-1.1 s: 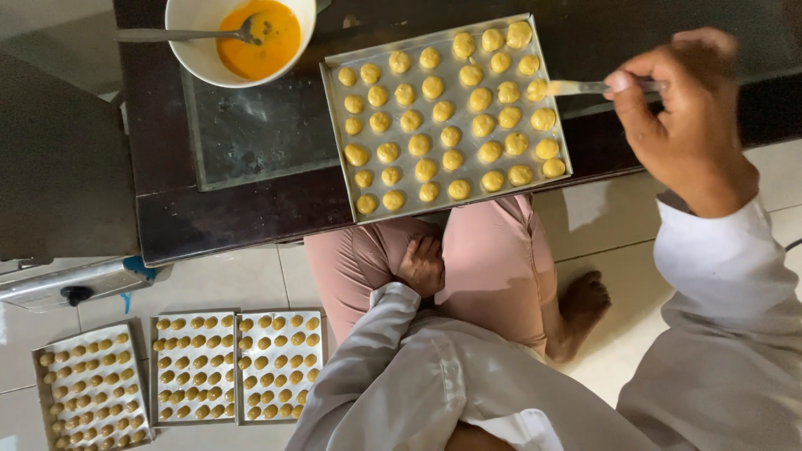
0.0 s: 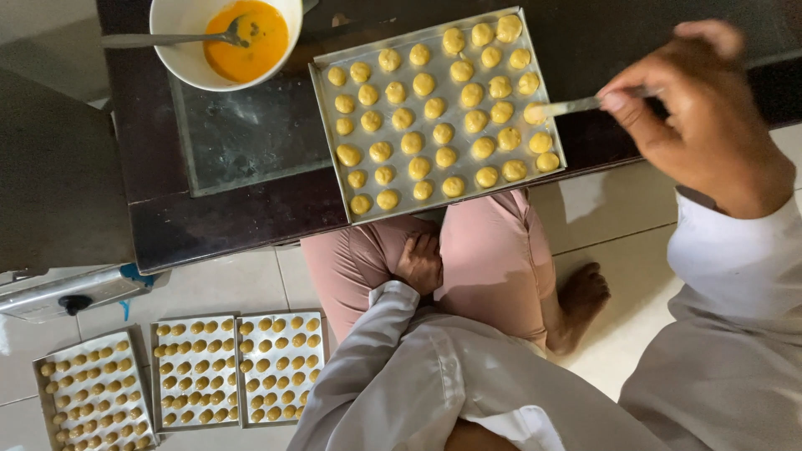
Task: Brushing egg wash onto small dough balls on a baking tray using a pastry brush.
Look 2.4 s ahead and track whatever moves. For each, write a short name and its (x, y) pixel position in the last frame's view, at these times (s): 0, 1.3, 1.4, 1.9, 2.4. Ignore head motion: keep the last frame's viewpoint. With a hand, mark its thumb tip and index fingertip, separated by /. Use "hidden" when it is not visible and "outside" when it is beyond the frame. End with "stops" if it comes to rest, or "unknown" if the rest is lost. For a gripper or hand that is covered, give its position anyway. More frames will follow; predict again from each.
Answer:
small pastry brush: (591, 103) (591, 119) (595, 127) (589, 131) (591, 170)
right hand: (608, 94)/(611, 94) (606, 106)/(626, 115) (613, 116)/(633, 118) (596, 120)/(613, 132) (597, 167)/(608, 179)

